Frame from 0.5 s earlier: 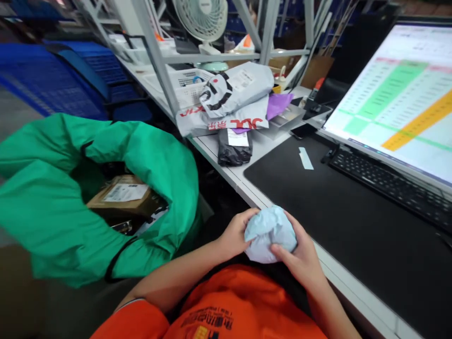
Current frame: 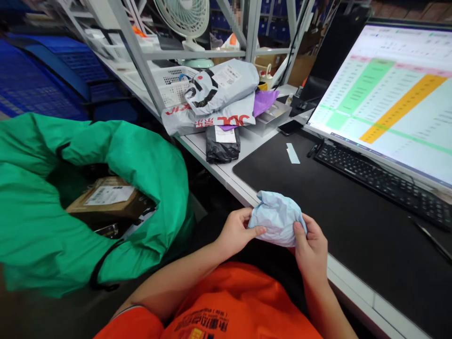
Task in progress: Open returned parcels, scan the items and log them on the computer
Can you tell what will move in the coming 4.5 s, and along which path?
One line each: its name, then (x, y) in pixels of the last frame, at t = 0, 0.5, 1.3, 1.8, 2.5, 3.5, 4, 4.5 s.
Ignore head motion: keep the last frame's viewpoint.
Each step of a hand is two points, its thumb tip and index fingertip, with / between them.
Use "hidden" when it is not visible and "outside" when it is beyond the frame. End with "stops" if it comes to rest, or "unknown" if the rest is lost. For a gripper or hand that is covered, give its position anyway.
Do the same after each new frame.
light blue mailer bag: (278, 218) (315, 232) (351, 263) (351, 257) (353, 241) (343, 226) (335, 224) (375, 186)
gray barcode scanner: outside outside outside outside outside (414, 285) hidden hidden
left hand: (271, 230)/(261, 225) (300, 241)/(295, 248) (325, 271)/(329, 274) (339, 288)/(340, 272) (338, 221)/(325, 226) (327, 208)/(314, 219) (331, 206)/(325, 192) (349, 185)/(356, 189)
right hand: (294, 223)/(293, 215) (345, 252)/(344, 239) (407, 270)/(403, 256) (353, 291)/(346, 276) outside (413, 311)/(392, 293) unknown

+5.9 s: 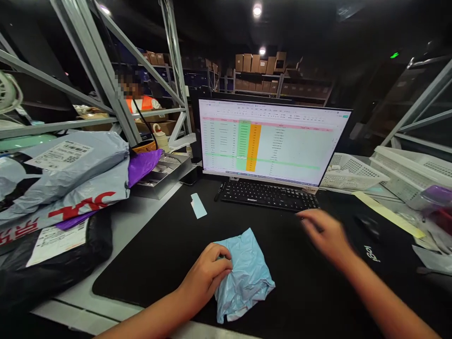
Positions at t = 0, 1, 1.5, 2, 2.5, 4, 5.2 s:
light blue mailer bag: (243, 274) (228, 289) (232, 283) (216, 277) (231, 271) (214, 257) (208, 271)
white wrapping tissue: hidden hidden hidden hidden (228, 276) (249, 211) (241, 244)
left hand: (226, 267)/(230, 274) (224, 325)/(208, 318) (211, 316)/(190, 300) (211, 282)/(210, 269) (192, 308)/(180, 310) (191, 255)/(199, 249) (219, 245)/(222, 237)
right hand: (308, 227)/(301, 221) (236, 315)/(235, 315) (253, 284)/(267, 282) (215, 333)/(213, 300) (250, 281)/(261, 279) (248, 225)/(245, 199) (257, 207)/(260, 212)

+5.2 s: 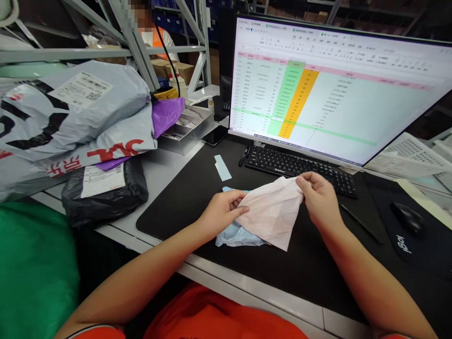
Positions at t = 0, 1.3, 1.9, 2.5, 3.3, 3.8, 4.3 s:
white wrapping tissue: (272, 211) (251, 213) (261, 220) (252, 205) (261, 226) stops
beige round pads: hidden hidden hidden (302, 160) (258, 198) (257, 205) (256, 206)
left hand: (250, 208)/(252, 201) (236, 191)/(237, 193) (249, 201)/(250, 206) (228, 195)/(230, 198) (255, 214)/(254, 207) (253, 213)/(248, 207) (253, 214)/(246, 205)
right hand: (296, 178)/(296, 183) (273, 211)/(274, 223) unknown

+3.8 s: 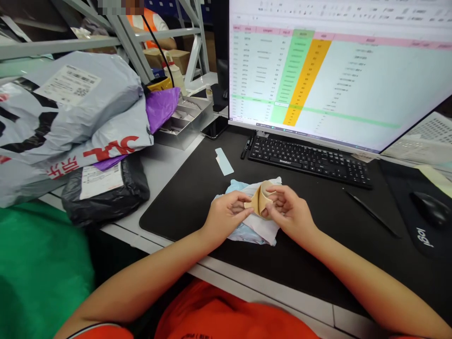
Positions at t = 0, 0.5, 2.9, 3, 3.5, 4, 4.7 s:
black computer mouse: (432, 209) (432, 209) (420, 206) (420, 206) (429, 205) stops
left hand: (256, 209)/(251, 203) (256, 210)/(248, 201) (267, 165)/(269, 159) (270, 165)/(269, 160) (268, 164)/(269, 159) (268, 164)/(269, 158) (281, 167)/(273, 148)
right hand: (267, 205)/(264, 197) (272, 200)/(268, 188) (409, 206)/(424, 187) (409, 205)/(423, 187) (416, 203)/(422, 196) stops

